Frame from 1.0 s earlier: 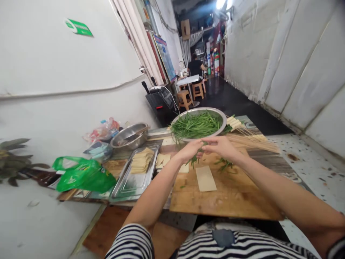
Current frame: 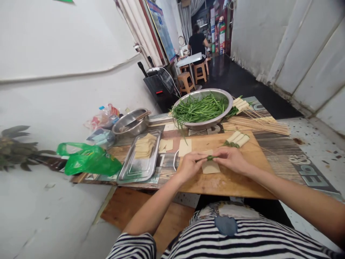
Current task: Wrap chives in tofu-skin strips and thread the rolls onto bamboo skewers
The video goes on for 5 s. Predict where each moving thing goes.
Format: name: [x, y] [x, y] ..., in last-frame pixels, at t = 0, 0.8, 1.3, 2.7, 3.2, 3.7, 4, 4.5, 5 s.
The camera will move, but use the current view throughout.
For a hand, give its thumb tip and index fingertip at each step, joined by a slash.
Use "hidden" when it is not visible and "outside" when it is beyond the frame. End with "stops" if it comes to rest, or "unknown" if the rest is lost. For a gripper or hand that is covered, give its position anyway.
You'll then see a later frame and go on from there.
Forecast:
tofu-skin strip: [211, 167] [208, 158] [208, 157] [208, 157] [207, 156] stops
small bunch of chives: [210, 158] [212, 165] [212, 164] hidden hidden hidden hidden hidden hidden
left hand: [207, 160]/[210, 157] [212, 177]/[212, 166] [212, 173]/[213, 166] [208, 166]/[211, 165] [207, 167]/[210, 164] [208, 167]/[207, 166] [208, 164]/[206, 166] [206, 166]/[207, 160] [205, 166]/[208, 162]
right hand: [213, 159]/[213, 159] [219, 173]/[212, 170] [217, 167]/[214, 169] [216, 161]/[215, 161] [213, 165]/[211, 167] [210, 163]/[214, 168] [210, 161]/[216, 167] stops

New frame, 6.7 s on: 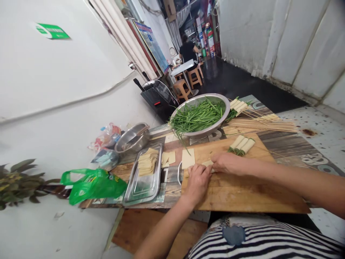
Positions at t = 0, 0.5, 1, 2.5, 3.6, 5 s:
tofu-skin strip: [208, 164] [209, 164] [208, 165] [212, 159] stops
skewer of tofu-skin chive rolls: [242, 144] [242, 144] [242, 144] [242, 144] [226, 178] [224, 173]
left hand: [210, 173]/[212, 169] [211, 171]/[210, 173] [208, 168]/[209, 172] [210, 164]/[212, 163] [212, 161]/[211, 164] [212, 161]/[212, 165]

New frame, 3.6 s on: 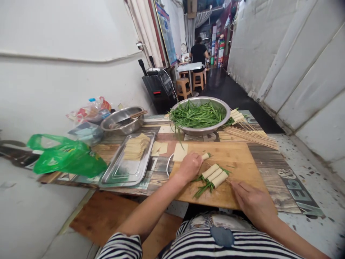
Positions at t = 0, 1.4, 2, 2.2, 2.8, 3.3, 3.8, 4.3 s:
tofu-skin strip: [205, 156] [205, 156] [204, 156] [205, 156] [206, 151] [219, 149] stops
skewer of tofu-skin chive rolls: [215, 176] [214, 171] [211, 164] [211, 163] [212, 157] [226, 156] stops
bamboo skewer: hidden hidden hidden hidden hidden hidden [245, 137] [249, 169]
left hand: [203, 160]/[201, 162] [203, 159]/[201, 163] [202, 160]/[202, 164] [210, 168]/[202, 164] [209, 162]/[205, 157] [224, 163]/[217, 150] [224, 162]/[222, 155] [224, 164]/[221, 156]
right hand: [237, 189]/[231, 183] [237, 188]/[227, 181] [229, 176]/[222, 172] [230, 176]/[224, 176] [227, 165]/[221, 165] [257, 145]/[256, 149] [256, 143]/[255, 146] [273, 186]/[260, 177]

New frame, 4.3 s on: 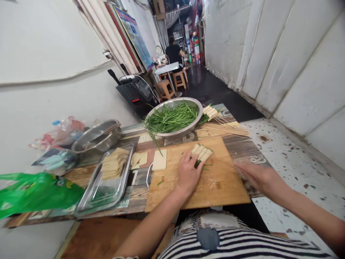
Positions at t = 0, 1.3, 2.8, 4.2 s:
bamboo skewer: [225, 162] [227, 174] [220, 169] [216, 167]
right hand: [246, 173]/[235, 167] [258, 194]/[239, 180] [241, 182]/[226, 173] [233, 178]/[219, 169]

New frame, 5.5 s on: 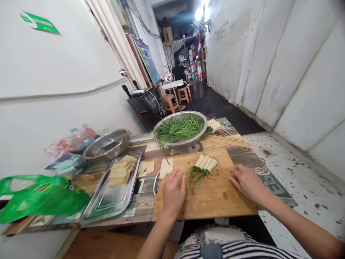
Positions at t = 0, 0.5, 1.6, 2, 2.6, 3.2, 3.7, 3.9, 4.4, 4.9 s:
tofu-skin strip: [200, 160] [199, 156] [214, 120] stops
skewer of tofu-skin chive rolls: [208, 164] [208, 159] [218, 124] [216, 121] stops
bamboo skewer: [223, 176] [226, 171] [224, 134] hidden hidden hidden hidden hidden hidden hidden
tofu-skin strip: [167, 168] [167, 168] [167, 168] [167, 168] [167, 168] [167, 168] [176, 149] [184, 141] [196, 175] [196, 175]
left hand: [184, 179]/[186, 172] [183, 189]/[186, 183] [184, 190]/[187, 183] [187, 190]/[190, 184] [189, 194]/[193, 188] [192, 190]/[193, 190] [187, 191]/[191, 189] [186, 191]/[191, 187] [202, 197]/[199, 182] [202, 196]/[199, 183]
right hand: [231, 177]/[235, 180] [234, 175]/[236, 178] [226, 136]/[228, 140] unknown

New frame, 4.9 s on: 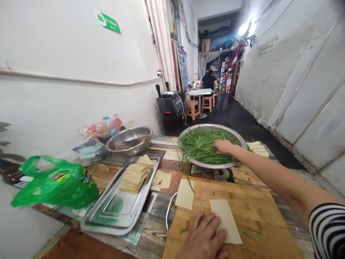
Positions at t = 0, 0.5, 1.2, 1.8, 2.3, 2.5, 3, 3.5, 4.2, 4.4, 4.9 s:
small bunch of chives: hidden [217, 144] [221, 133] [224, 131] [222, 128] [222, 132] [223, 136] [225, 137] [225, 140] [224, 140] [218, 146]
left hand: [228, 256]/[227, 232] [228, 254]/[227, 232] [209, 153]/[213, 146] [220, 133]/[219, 141] [219, 126]/[223, 133] [222, 131]/[222, 138] [227, 135]/[223, 142] [235, 130]/[234, 133] [229, 140]/[233, 143] [224, 144]/[227, 150] [222, 143]/[225, 141]
right hand: [218, 153]/[216, 150] [220, 142]/[222, 144] [227, 132]/[230, 134] [227, 136]/[232, 138] [216, 134]/[220, 139] [220, 139]/[224, 145] [222, 141]/[220, 136] [230, 132]/[228, 132] [235, 133]/[233, 136] [236, 132]/[234, 134] [224, 155]/[220, 158]

